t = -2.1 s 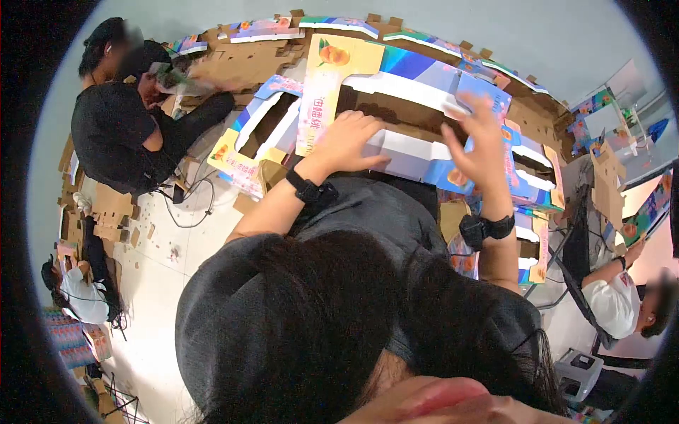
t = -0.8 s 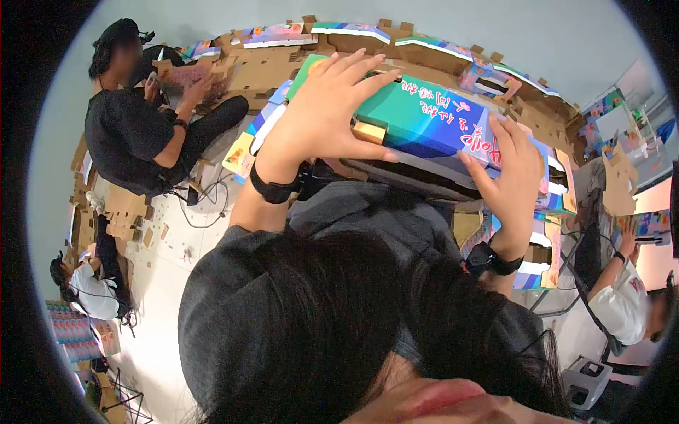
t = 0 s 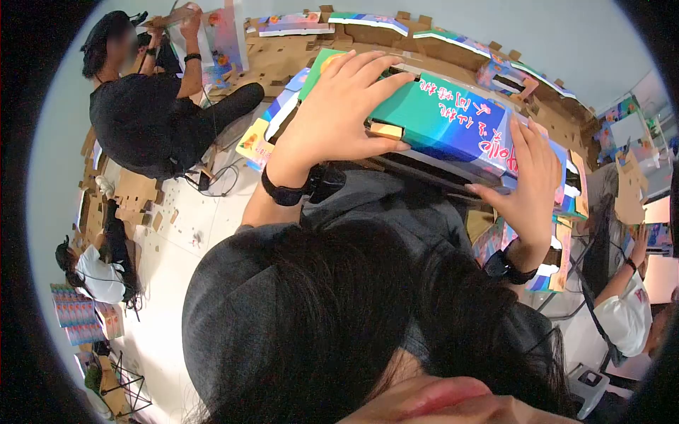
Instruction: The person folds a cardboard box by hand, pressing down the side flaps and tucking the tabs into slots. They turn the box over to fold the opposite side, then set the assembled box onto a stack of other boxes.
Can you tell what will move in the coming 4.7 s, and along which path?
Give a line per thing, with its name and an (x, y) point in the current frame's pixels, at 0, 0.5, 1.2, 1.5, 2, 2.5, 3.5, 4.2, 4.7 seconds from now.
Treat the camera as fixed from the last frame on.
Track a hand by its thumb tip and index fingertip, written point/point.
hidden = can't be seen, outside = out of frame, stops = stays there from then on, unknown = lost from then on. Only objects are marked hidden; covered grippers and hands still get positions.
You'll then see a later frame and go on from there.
colorful cardboard peach box: (430, 125) (432, 128) (430, 129) (431, 129) (432, 130) (431, 138) (437, 121) (418, 133) (462, 73)
left hand: (396, 139)/(416, 74) (398, 151)/(415, 80) (364, 137)/(406, 82) (368, 137)/(408, 81) (363, 148)/(404, 85) (371, 158)/(408, 95) (244, 101)/(252, 101) (208, 107)/(232, 111) (249, 95)/(250, 81)

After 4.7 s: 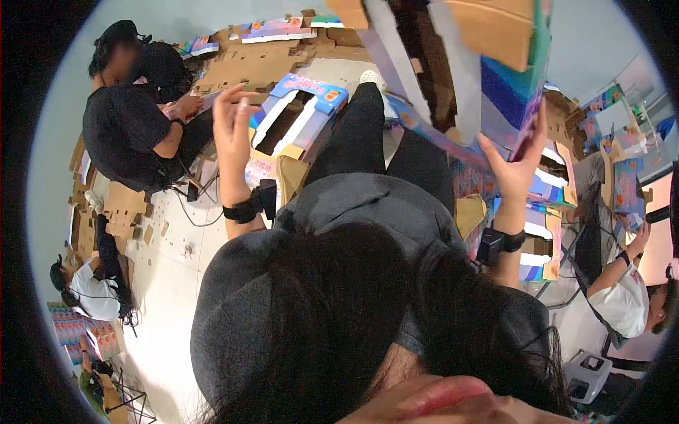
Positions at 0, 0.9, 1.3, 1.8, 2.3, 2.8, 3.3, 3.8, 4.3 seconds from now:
colorful cardboard peach box: (451, 74) (444, 109) (455, 97) (468, 87) (472, 102) (460, 106) (438, 126) (464, 100) (443, 91)
left hand: (241, 102)/(241, 88) (361, 170)/(358, 110) (337, 157)/(332, 68) (371, 148)/(350, 54) (357, 173)/(350, 93) (353, 166)/(359, 122) (331, 162)/(340, 133) (376, 188)/(362, 95) (367, 160)/(355, 108)
right hand: (483, 136)/(541, 102) (464, 186)/(468, 154) (486, 199)/(483, 158) (567, 202)/(541, 147) (540, 204)/(531, 168) (535, 196)/(522, 168) (540, 194)/(523, 173) (532, 172)/(519, 157) (479, 168)/(481, 140)

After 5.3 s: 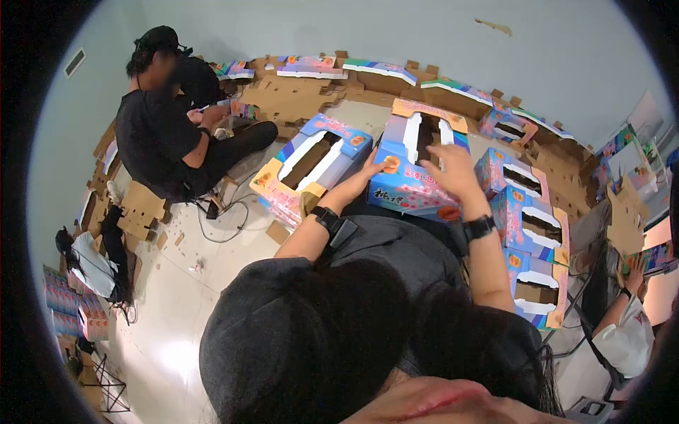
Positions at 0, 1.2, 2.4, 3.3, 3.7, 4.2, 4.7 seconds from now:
colorful cardboard peach box: (421, 161) (431, 163) (537, 221) (539, 220) stops
left hand: (384, 162)/(380, 148) (384, 166)/(379, 149) (292, 162)/(310, 149) (299, 161)/(319, 152) (301, 160)/(320, 153) (314, 179)/(308, 166) (310, 180)/(303, 177)
right hand: (427, 165)/(434, 148) (416, 183)/(436, 182) (532, 204)/(543, 221) (520, 224)/(534, 209) (513, 220)/(532, 207) (434, 227)/(439, 201) unknown

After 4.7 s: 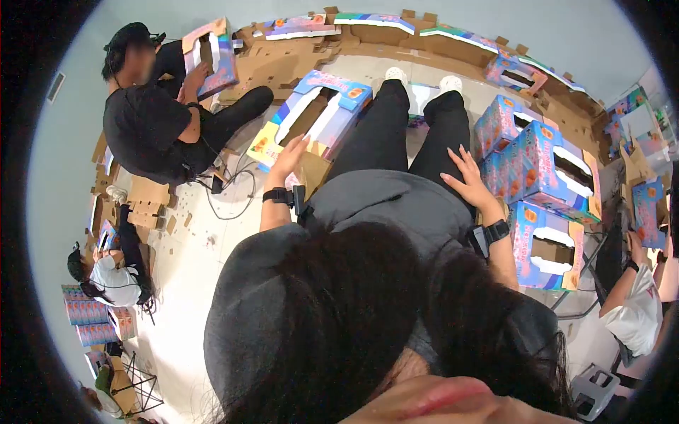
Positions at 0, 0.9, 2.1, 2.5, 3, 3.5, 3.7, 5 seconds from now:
colorful cardboard peach box: (210, 59) (210, 59) (302, 101) (294, 100) (297, 103) (297, 73) (364, 57) (431, 115)
left hand: (307, 140)/(300, 137) (260, 161)/(240, 175) (327, 136)/(301, 97) (298, 143)/(284, 107) (287, 134)/(266, 107) (299, 128)/(263, 97) (338, 141)/(308, 94) (428, 167)/(428, 139)

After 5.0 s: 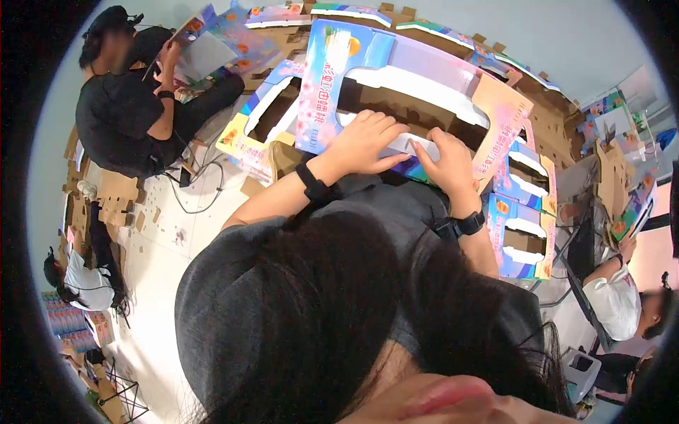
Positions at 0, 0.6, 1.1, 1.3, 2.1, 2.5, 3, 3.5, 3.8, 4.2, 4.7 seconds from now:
colorful cardboard peach box: (408, 106) (409, 105) (413, 106) (411, 104) (408, 108) (408, 106) (414, 106) (417, 94) stops
left hand: (405, 157)/(406, 129) (403, 163)/(405, 132) (404, 171)/(407, 132) (404, 168)/(404, 132) (401, 159)/(404, 134) (397, 160)/(403, 137) (398, 160)/(404, 135) (389, 127)/(412, 126) (353, 82)/(403, 107) (351, 91)/(397, 99) (345, 94)/(382, 76)
right hand: (415, 144)/(431, 142) (413, 145)/(428, 145) (415, 146)/(427, 141) (421, 143)/(428, 131) (488, 77)/(491, 81) (495, 88)/(498, 90) (494, 89)/(497, 92) (500, 94)/(502, 94) (502, 102)/(507, 98) (501, 125)/(510, 120) (499, 137)/(520, 138)

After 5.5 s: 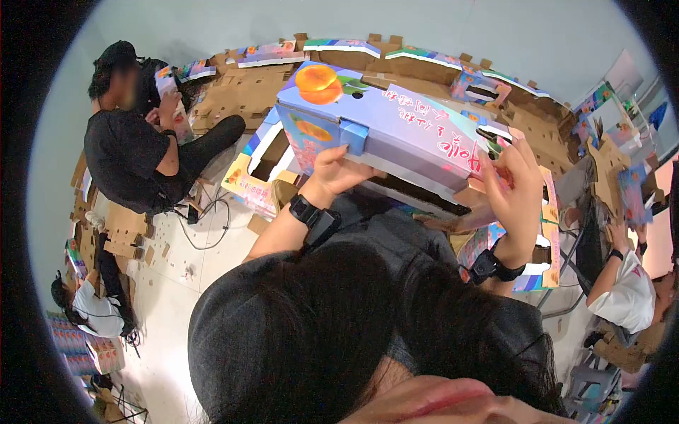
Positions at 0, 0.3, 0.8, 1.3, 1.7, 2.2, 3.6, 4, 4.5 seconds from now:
colorful cardboard peach box: (395, 140) (399, 142) (401, 141) (399, 141) (397, 146) (400, 145) (438, 129) (480, 135) (476, 141)
left hand: (338, 148)/(372, 125) (350, 147)/(393, 149) (251, 150)/(271, 124) (318, 157)/(307, 128) (298, 152)/(297, 122) (312, 159)/(306, 132) (309, 195)/(316, 174) (273, 183)/(316, 123) (364, 222)/(361, 154)
right hand: (486, 161)/(506, 168) (488, 151)/(508, 163) (503, 155)/(511, 155) (495, 156)/(503, 152) (497, 154)/(504, 153) (522, 181)/(519, 185) (526, 191)/(508, 157) (577, 186)/(569, 155) (557, 182)/(548, 154)

